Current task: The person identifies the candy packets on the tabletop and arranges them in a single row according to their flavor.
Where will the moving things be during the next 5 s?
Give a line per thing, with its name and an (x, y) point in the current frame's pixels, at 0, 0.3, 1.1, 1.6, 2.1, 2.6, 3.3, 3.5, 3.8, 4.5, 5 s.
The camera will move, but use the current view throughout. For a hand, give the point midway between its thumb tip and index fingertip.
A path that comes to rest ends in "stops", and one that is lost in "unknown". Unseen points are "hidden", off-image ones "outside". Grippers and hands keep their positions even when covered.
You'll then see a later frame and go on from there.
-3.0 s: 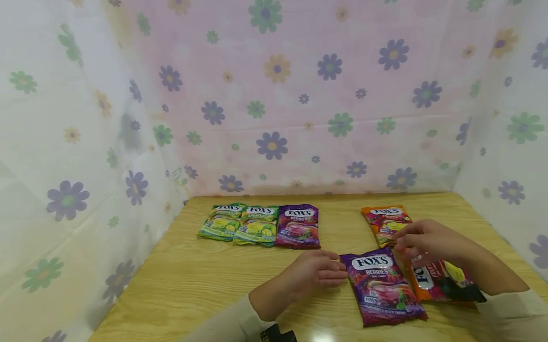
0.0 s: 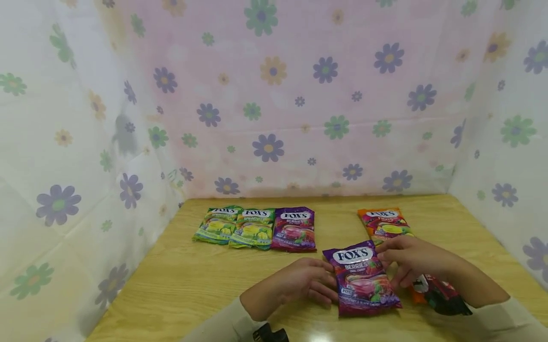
purple Fox's Berries candy packet: (361, 278) (357, 273) (346, 243) (338, 225) (332, 225) (330, 227) (330, 232) stops
left hand: (329, 273) (325, 269) (318, 238) (313, 218) (310, 220) (309, 222) (308, 223) (308, 224) (308, 225) (310, 227) (312, 220)
right hand: (371, 252) (370, 248) (363, 224) (356, 210) (348, 213) (345, 220) (345, 224) (345, 225) (345, 225) (344, 229) (351, 219)

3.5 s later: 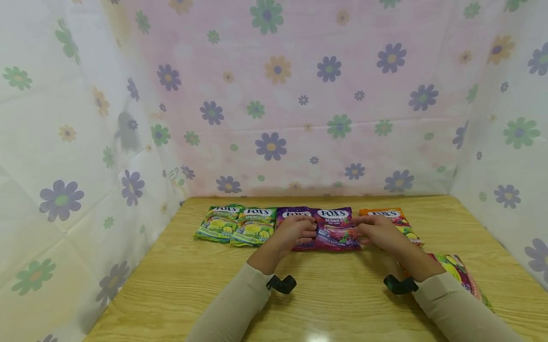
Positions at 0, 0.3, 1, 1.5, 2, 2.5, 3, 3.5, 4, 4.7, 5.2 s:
left hand: (310, 223) (310, 224) (313, 226) (314, 219) (333, 209) (350, 208) (358, 212) (364, 218) (364, 218) (360, 215) (354, 213)
right hand: (347, 224) (348, 225) (346, 228) (353, 218) (380, 199) (400, 195) (407, 201) (404, 211) (400, 213) (396, 211) (393, 211)

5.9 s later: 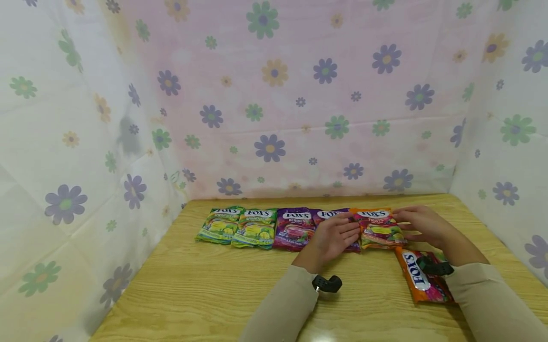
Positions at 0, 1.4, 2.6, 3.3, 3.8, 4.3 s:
orange Fox's Fruits candy packet: (431, 278) (431, 278) (441, 277) (443, 286) (440, 286) (441, 275)
left hand: (345, 214) (350, 217) (416, 297) (396, 278) (399, 278) (403, 267)
right hand: (386, 213) (389, 217) (430, 248) (445, 267) (444, 270) (449, 259)

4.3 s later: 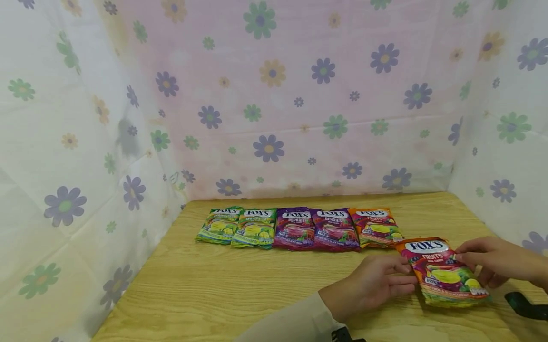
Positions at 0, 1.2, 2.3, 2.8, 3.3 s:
orange Fox's Fruits candy packet: (440, 272) (425, 222) (418, 222) (418, 223) hidden
left hand: (402, 265) (391, 223) stops
right hand: (448, 256) (438, 215) stops

